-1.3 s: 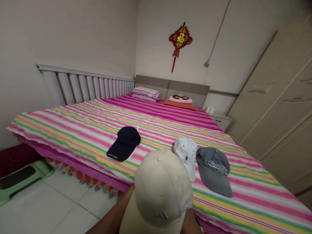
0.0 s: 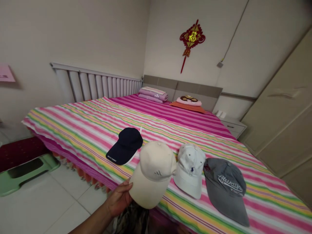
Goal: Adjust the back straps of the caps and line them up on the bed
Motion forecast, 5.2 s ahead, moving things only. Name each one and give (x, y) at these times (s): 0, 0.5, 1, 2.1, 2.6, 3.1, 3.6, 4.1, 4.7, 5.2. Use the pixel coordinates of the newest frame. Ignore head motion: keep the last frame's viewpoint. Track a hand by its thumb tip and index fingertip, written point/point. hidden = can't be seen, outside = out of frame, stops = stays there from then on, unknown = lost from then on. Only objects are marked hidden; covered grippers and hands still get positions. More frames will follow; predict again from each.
beige baseball cap: (153, 173) (162, 163) (158, 159) (137, 145) stops
navy baseball cap: (126, 145) (126, 145) (126, 145) (108, 136) (109, 129) (154, 163) (170, 204) (175, 233) outside outside
left hand: (134, 185)/(139, 172) (147, 174)/(151, 166) (112, 163)/(112, 165) (98, 149)/(96, 153) (102, 134)/(98, 137) (131, 189)/(135, 171) (133, 178)/(143, 186) (146, 204)/(157, 191) (161, 212)/(165, 203) (164, 231)/(167, 225)

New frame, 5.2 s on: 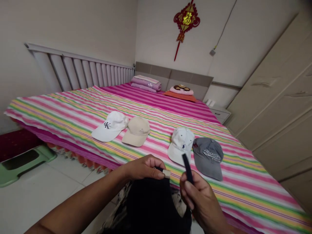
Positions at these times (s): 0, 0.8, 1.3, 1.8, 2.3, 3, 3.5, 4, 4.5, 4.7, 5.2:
navy baseball cap: (154, 205) (154, 202) (149, 198) (146, 199) (146, 199) (147, 202) (147, 202) (146, 203) (147, 207) (147, 209) (147, 215)
left hand: (164, 177)/(165, 176) (163, 174)/(162, 167) (156, 164)/(157, 158) (150, 160)/(154, 158) (150, 161)/(154, 160) (155, 169)/(156, 164) (155, 170)/(159, 165) (157, 169)/(159, 165) (155, 170)/(157, 165) (158, 174)/(159, 167) (158, 174)/(160, 169)
right hand: (185, 179)/(181, 179) (171, 168)/(167, 171) (170, 168)/(169, 177) (165, 170)/(167, 180) (162, 168)/(162, 178) (160, 169)/(161, 179) (161, 169)/(162, 177) (163, 168)/(163, 178) (164, 169)/(164, 176) (162, 170)/(163, 177) (162, 173)/(164, 180)

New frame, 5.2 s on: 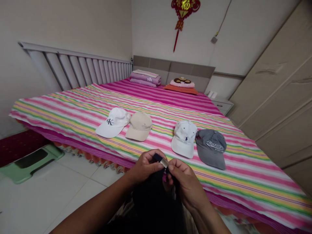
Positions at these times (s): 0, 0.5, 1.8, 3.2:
navy baseball cap: (156, 201) (155, 200) (158, 200) (163, 198)
left hand: (163, 165)/(165, 160) (161, 166)/(162, 161) (161, 166)/(162, 159) (164, 159)/(161, 166)
right hand: (168, 164)/(170, 170) (166, 167)/(167, 173) (167, 163)/(169, 174) (171, 172)/(173, 176)

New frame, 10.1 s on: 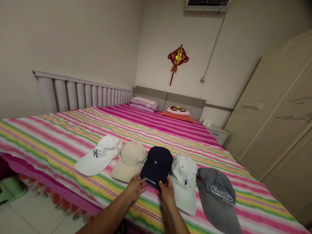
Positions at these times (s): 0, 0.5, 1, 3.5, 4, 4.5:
navy baseball cap: (156, 166) (156, 169) (156, 174) stops
white CK logo cap: (99, 155) (99, 155) (99, 155) (141, 212) outside outside
left hand: (146, 180)/(144, 172) (143, 187)/(140, 177) (139, 187)/(137, 185) unknown
right hand: (159, 178)/(165, 174) (159, 187)/(163, 180) unknown

